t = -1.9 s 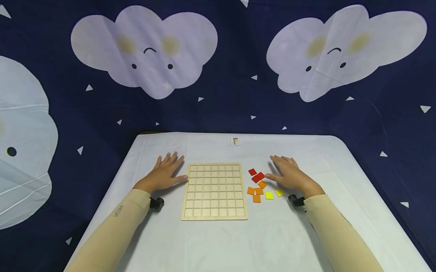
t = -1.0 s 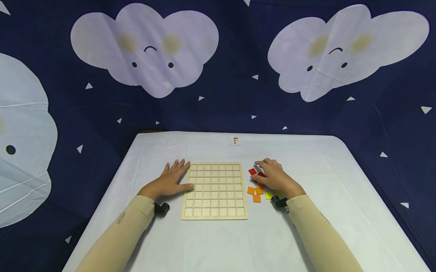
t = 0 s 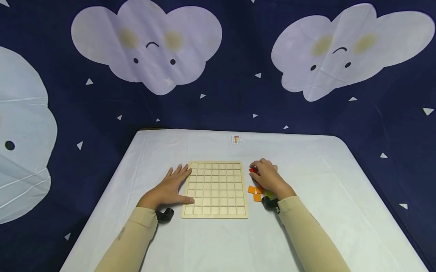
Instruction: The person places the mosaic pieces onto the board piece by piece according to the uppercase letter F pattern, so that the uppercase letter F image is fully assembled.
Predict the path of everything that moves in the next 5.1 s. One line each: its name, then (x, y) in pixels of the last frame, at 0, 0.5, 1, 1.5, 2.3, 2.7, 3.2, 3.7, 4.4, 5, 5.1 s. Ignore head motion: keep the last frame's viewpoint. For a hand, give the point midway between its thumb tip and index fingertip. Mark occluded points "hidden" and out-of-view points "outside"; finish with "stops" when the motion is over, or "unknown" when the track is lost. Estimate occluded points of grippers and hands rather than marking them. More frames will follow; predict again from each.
red square tile: (252, 171) (253, 170) (253, 170) (253, 168) (243, 166) (238, 167) (231, 169) (224, 168) (213, 171) (208, 171) (207, 171)
right hand: (250, 171) (253, 171) (254, 169) (254, 167) (243, 167) (239, 170) (232, 172) (225, 170) (214, 173) (208, 173) (208, 173)

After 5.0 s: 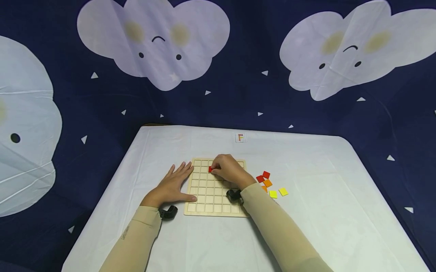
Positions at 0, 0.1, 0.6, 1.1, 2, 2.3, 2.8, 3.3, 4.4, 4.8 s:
right hand: (211, 171) (211, 171) (211, 172) (216, 169) (246, 164) (258, 168) (260, 180) stops

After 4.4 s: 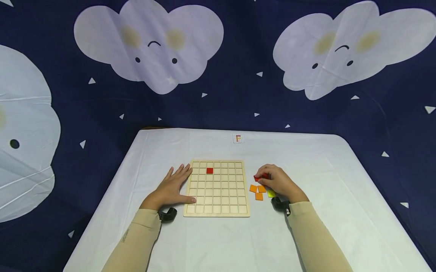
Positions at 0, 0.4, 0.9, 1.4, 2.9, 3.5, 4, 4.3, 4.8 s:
red square tile: (257, 178) (257, 177) (257, 175) (251, 174) (231, 171) (224, 170) (221, 170) (218, 170) (216, 170)
right hand: (258, 180) (258, 178) (258, 176) (252, 175) (232, 173) (225, 170) (221, 170) (218, 170) (216, 171)

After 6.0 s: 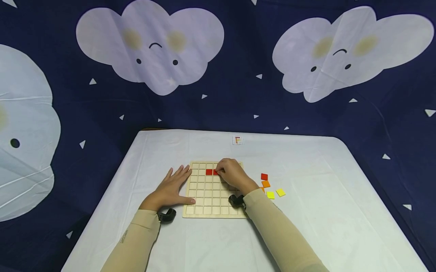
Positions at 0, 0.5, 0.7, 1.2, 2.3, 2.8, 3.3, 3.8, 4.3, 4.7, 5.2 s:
right hand: (217, 172) (217, 172) (221, 170) (239, 166) (262, 169) (264, 175) stops

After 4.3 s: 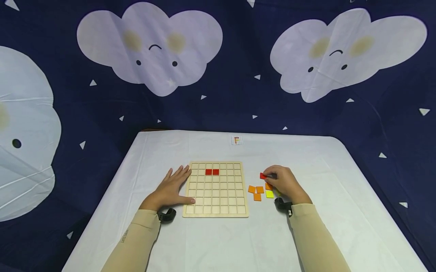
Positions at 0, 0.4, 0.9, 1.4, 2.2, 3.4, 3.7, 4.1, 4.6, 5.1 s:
red square tile: (263, 176) (263, 176) (262, 175) (257, 173) (249, 170) (233, 170) (229, 170) (225, 171) stops
right hand: (265, 178) (265, 177) (264, 176) (259, 175) (251, 172) (235, 171) (230, 171) (227, 172) stops

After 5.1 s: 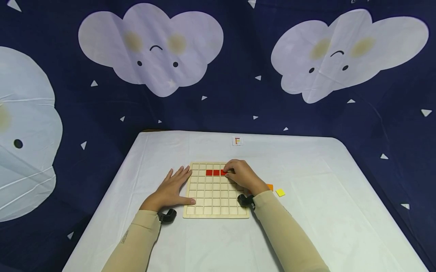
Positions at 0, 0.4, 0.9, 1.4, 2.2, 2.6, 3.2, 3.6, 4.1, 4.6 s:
right hand: (225, 174) (225, 174) (225, 173) (232, 174) (261, 180) (261, 186) (261, 192) stops

